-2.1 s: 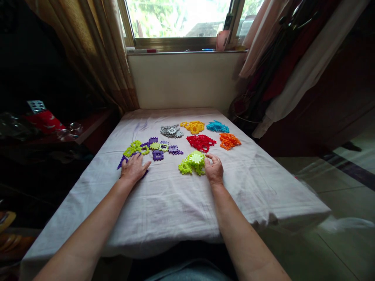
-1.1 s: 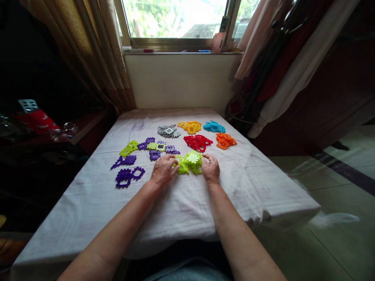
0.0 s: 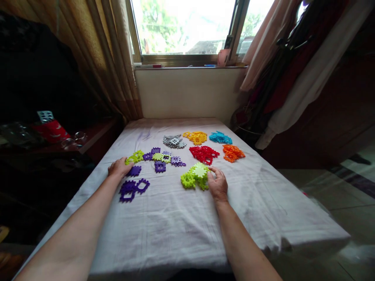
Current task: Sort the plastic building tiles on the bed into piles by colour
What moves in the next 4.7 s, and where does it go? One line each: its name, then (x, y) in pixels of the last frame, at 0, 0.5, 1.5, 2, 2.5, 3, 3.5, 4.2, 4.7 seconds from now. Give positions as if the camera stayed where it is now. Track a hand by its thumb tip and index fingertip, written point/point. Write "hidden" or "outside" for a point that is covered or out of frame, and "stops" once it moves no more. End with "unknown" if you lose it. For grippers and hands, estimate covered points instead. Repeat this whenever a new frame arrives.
lime green open tile: (130, 160) (183, 169) (184, 171) (184, 171) (184, 171) hidden hidden hidden hidden
lime green square frame tile: (166, 158) (166, 158) (166, 158) (162, 157) (176, 158) (186, 167) (186, 167) hidden hidden
lime green solid square tile: (158, 156) (158, 156) (158, 156) (158, 156) (158, 156) (158, 156) (159, 156) (187, 167) (185, 165)
left hand: (133, 162)/(127, 159) (183, 173)/(182, 167) (173, 174)/(175, 169) (159, 163)/(158, 158) (171, 163)/(172, 160) (169, 164)/(170, 158) (156, 159)/(155, 155) (181, 164)/(183, 161) (140, 160)/(135, 158)
right hand: (209, 172)/(207, 169) (209, 172)/(207, 169) (218, 148)/(213, 149) (216, 147)/(213, 148) (220, 147)/(216, 146) (222, 147)/(218, 146) (221, 147)/(218, 146) stops

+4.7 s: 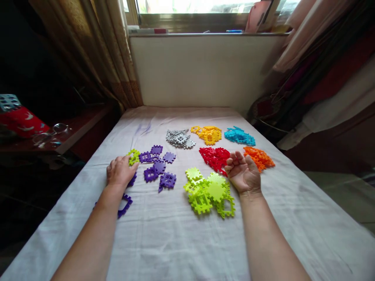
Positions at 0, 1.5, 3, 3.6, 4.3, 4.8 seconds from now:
pile of lime green tiles: (209, 194) (209, 194) (248, 191) (247, 194) (258, 194) (258, 194)
left hand: (136, 162)/(130, 158) (132, 156)/(131, 155) (255, 195)/(245, 179) (250, 206)/(237, 184) (142, 190)/(144, 176) (128, 177)/(127, 168)
right hand: (244, 155)/(239, 154) (243, 155)/(237, 153) (255, 178)/(249, 175) (240, 165)/(239, 171) (213, 176)/(213, 172) (153, 157)/(157, 148)

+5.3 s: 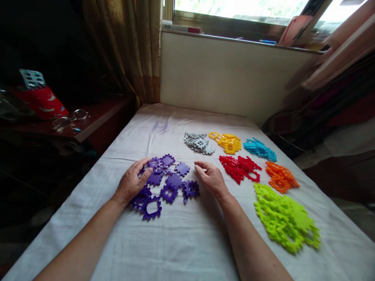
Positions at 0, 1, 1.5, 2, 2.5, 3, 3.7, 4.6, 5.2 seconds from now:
purple square window tile: (192, 188) (195, 185) (204, 168) stops
purple triangle tile: (186, 195) (186, 195) (186, 195) (186, 195) (189, 193) (189, 189) (211, 172) (214, 174) hidden
purple solid square tile: (174, 181) (174, 181) (174, 181) (174, 181) (174, 181) (174, 181) (174, 181) (179, 178) (210, 171)
left hand: (151, 168)/(151, 160) (144, 162)/(145, 163) (143, 162)/(145, 162) (144, 162)/(145, 162) (141, 162)/(144, 162) (140, 165)/(143, 166) (138, 160)/(141, 160) stops
right hand: (194, 166)/(191, 164) (196, 192)/(196, 180) (204, 172)/(206, 165) (209, 173)/(207, 167) (183, 197)/(186, 189) (186, 199)/(186, 185) (204, 173)/(207, 169) (187, 184)/(186, 182) (214, 176)/(213, 176)

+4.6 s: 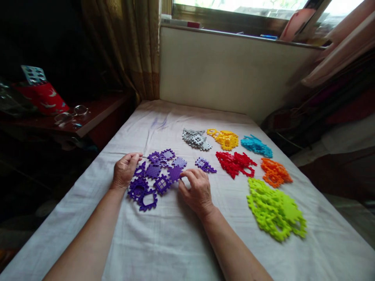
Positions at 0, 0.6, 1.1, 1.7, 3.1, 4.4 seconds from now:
purple solid square tile: (175, 173) (206, 166) (205, 165) (205, 165) hidden hidden
purple square window tile: (162, 184) (162, 184) (164, 185) (196, 171) stops
purple solid square tile: (180, 162) (180, 162) (180, 162) (180, 162) (197, 163) (197, 163)
small purple cutout tile: hidden (167, 165) (167, 165) (167, 165) (167, 165) (210, 167)
right hand: (183, 178)/(182, 176) (209, 170)/(209, 171) (164, 192)/(168, 181) (195, 175)/(198, 169) (195, 162)/(198, 159) (213, 173)/(212, 174)

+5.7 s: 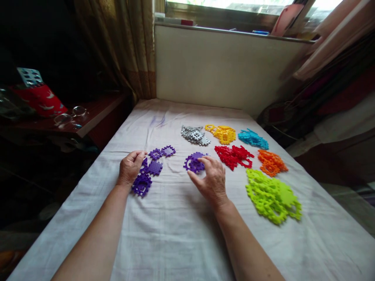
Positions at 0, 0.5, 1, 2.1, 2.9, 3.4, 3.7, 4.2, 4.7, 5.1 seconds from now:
purple arch frame tile: (196, 162) (204, 164) hidden hidden hidden hidden hidden hidden hidden hidden
purple solid square tile: (155, 167) (155, 167) (155, 167) (208, 162) stops
purple square frame tile: (141, 186) (141, 186) (141, 186) (141, 186) (143, 193) (160, 180) (185, 165) (187, 168) hidden hidden
purple solid square tile: hidden hidden hidden hidden hidden (149, 187) (149, 187) (148, 188) (186, 162) (189, 164)
left hand: (143, 153)/(147, 154) (143, 154)/(146, 154) (147, 152)/(151, 152) (149, 152)/(151, 154) (147, 151)/(150, 153) (147, 151)/(149, 154) (143, 151)/(145, 153) (116, 147)/(124, 145) stops
right hand: (189, 172)/(197, 162) (203, 168)/(211, 160) (168, 177)/(165, 167) (204, 165)/(212, 157) (151, 200)/(152, 186) (158, 191)/(158, 184) (186, 171)/(186, 165) (152, 196)/(153, 184) (185, 166)/(188, 162) (187, 162)/(190, 158)

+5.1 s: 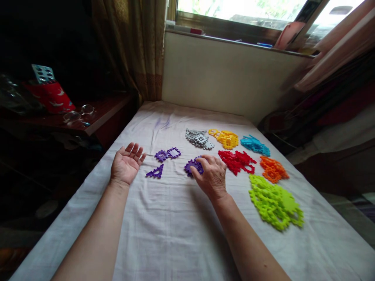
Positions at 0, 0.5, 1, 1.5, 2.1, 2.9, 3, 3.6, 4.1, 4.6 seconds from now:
pile of lime green tiles: (275, 202) (275, 202) (275, 202) (275, 202) (275, 202) (275, 202) (275, 202) (247, 194) (202, 170) (208, 158)
purple open frame tile: (173, 153) (173, 152) (195, 157) hidden hidden hidden hidden hidden hidden hidden
pile of purple tiles: (195, 167) (195, 167) (195, 167) (195, 167) (195, 167) (195, 167) (195, 167) (195, 167) (195, 167) (181, 153)
left hand: (125, 146)/(131, 145) (125, 147)/(131, 145) (126, 147)/(131, 145) (125, 147)/(131, 145) (125, 148)/(131, 145) (124, 147)/(130, 145) (125, 147)/(131, 145) (154, 158)/(154, 153) (193, 189)/(192, 168) (209, 180)/(210, 172)
right hand: (192, 165)/(195, 161) (173, 157)/(177, 154) (193, 157)/(195, 153) (164, 159)/(167, 156) (172, 167)/(174, 161) (212, 163)/(211, 158) (237, 166)/(234, 162) (259, 174)/(254, 172) (219, 151)/(219, 146) (274, 157)/(270, 158)

